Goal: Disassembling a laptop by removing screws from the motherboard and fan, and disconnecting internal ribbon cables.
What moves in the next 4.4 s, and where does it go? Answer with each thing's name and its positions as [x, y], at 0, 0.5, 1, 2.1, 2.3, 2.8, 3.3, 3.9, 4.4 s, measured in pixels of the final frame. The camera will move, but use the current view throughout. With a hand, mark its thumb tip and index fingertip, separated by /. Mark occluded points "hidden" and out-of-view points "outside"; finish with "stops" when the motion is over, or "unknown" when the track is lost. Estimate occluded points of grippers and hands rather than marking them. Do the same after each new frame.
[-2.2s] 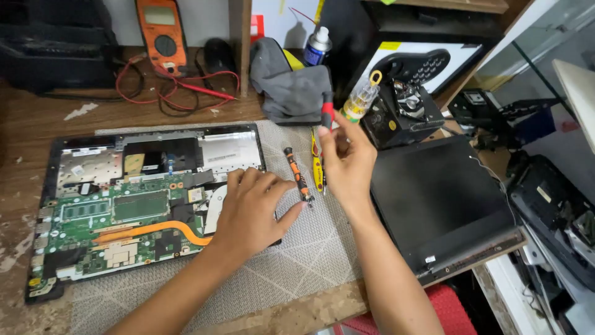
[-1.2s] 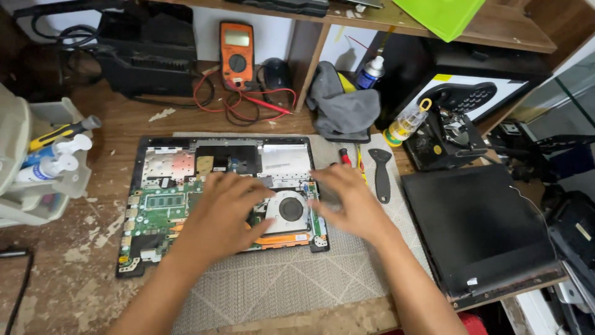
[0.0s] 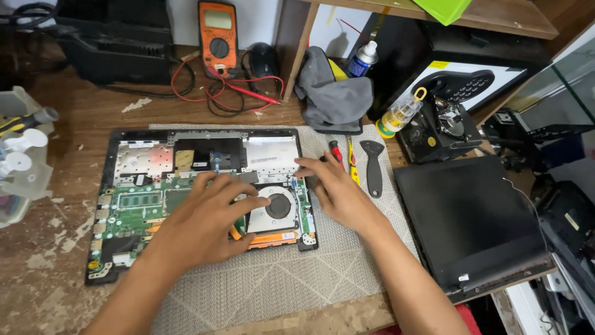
left hand: [251, 238]/[264, 208] [252, 238]/[265, 210] [291, 243]/[286, 212] [309, 228]/[300, 221] [311, 227]/[299, 221] [285, 225]/[283, 215] [292, 233]/[288, 199] [290, 231]/[287, 198] [268, 211]/[272, 188]
right hand: [322, 188]/[293, 163] [319, 187]/[291, 166] [306, 185]/[293, 165] [314, 184]/[296, 168] [311, 184]/[295, 170] [305, 237]/[284, 171] [306, 237]/[288, 175] stops

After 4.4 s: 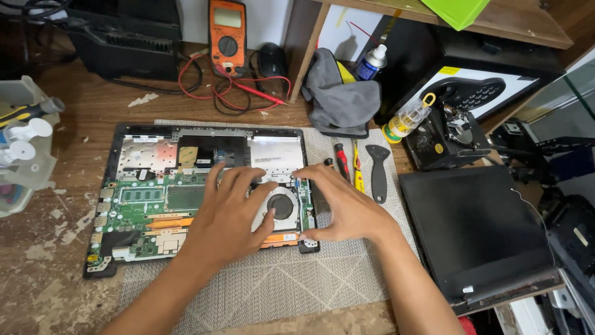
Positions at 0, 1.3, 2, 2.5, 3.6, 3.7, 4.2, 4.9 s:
left hand: [270, 212]/[274, 189] [294, 194]/[289, 195] [293, 196]/[290, 192] [287, 191]/[287, 193] [290, 190]/[286, 198] stops
right hand: [304, 238]/[291, 176] [309, 187]/[302, 180] [309, 192]/[299, 171] [311, 187]/[301, 168] [307, 186]/[299, 177] [307, 187]/[299, 176] [307, 186]/[297, 176] [304, 187]/[292, 180]

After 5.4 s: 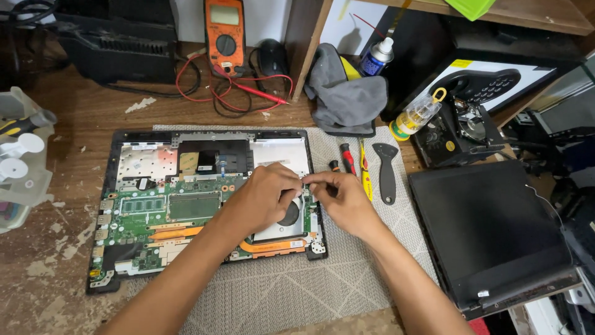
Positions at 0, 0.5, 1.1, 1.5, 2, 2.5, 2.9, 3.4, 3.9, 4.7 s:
left hand: [294, 190]/[293, 204] [300, 197]/[302, 198] [303, 200]/[300, 200] [304, 201]/[301, 202] [301, 203]/[301, 202] [302, 203]/[299, 201] [302, 202]/[300, 202] [302, 203]/[301, 201] [302, 190]/[298, 191] [316, 232]/[294, 199]

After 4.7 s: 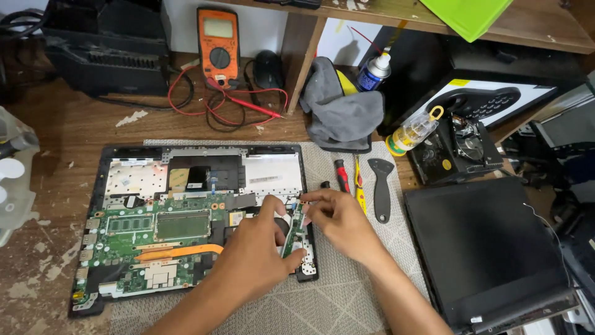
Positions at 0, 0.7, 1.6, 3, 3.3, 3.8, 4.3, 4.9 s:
narrow green circuit board: [294, 230] [290, 230] [304, 238] stops
left hand: [305, 255]/[284, 219] [293, 251]/[285, 227] [282, 213]/[283, 203] [292, 214]/[293, 216] [293, 212]/[295, 214] [292, 211]/[293, 215] [292, 211]/[294, 213] [278, 188]/[282, 195]
right hand: [305, 210]/[297, 200] [308, 209]/[299, 199] [314, 204]/[308, 186] [300, 222]/[304, 217] [299, 223]/[305, 219] [298, 220]/[301, 221] [298, 221]/[303, 219] [300, 223]/[292, 214]

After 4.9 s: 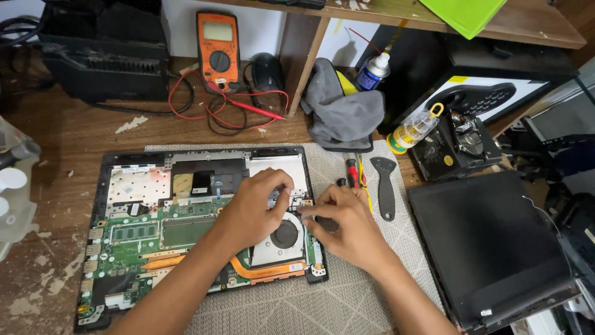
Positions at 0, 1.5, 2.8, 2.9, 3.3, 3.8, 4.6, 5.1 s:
thin wire with small white connector: [296, 208] [322, 186] [299, 176] [299, 175] [317, 184] [302, 180] [306, 183] [305, 187]
left hand: [286, 190]/[290, 196] [292, 203]/[307, 192] [300, 177]/[297, 180] [301, 176]/[297, 180] [318, 182]/[316, 188] [298, 184]/[302, 180] [302, 188]/[306, 186] [300, 190]/[301, 189]
right hand: [309, 224]/[301, 216] [345, 183]/[332, 164] [322, 200]/[317, 168] [321, 199]/[316, 171] [316, 194]/[313, 184] [316, 190]/[315, 187] [315, 189]/[312, 185] [312, 192]/[307, 187]

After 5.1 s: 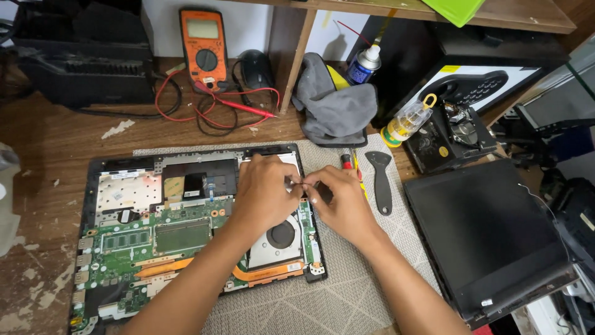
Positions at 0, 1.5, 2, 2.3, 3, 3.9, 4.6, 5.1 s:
thin wire with small white connector: [300, 184] [311, 159] [292, 160] [294, 162] [300, 162] [305, 146] [290, 128] [305, 143]
left hand: [295, 187]/[296, 186] [296, 183]/[302, 160] [294, 178]/[296, 154] [289, 174]/[295, 159] [298, 160]/[297, 162] [297, 151]/[296, 156] [291, 143]/[290, 142] [303, 150]/[304, 146]
right hand: [308, 189]/[302, 185] [324, 163]/[321, 158] [311, 180]/[310, 170] [313, 181]/[313, 170] [311, 190]/[305, 180] stops

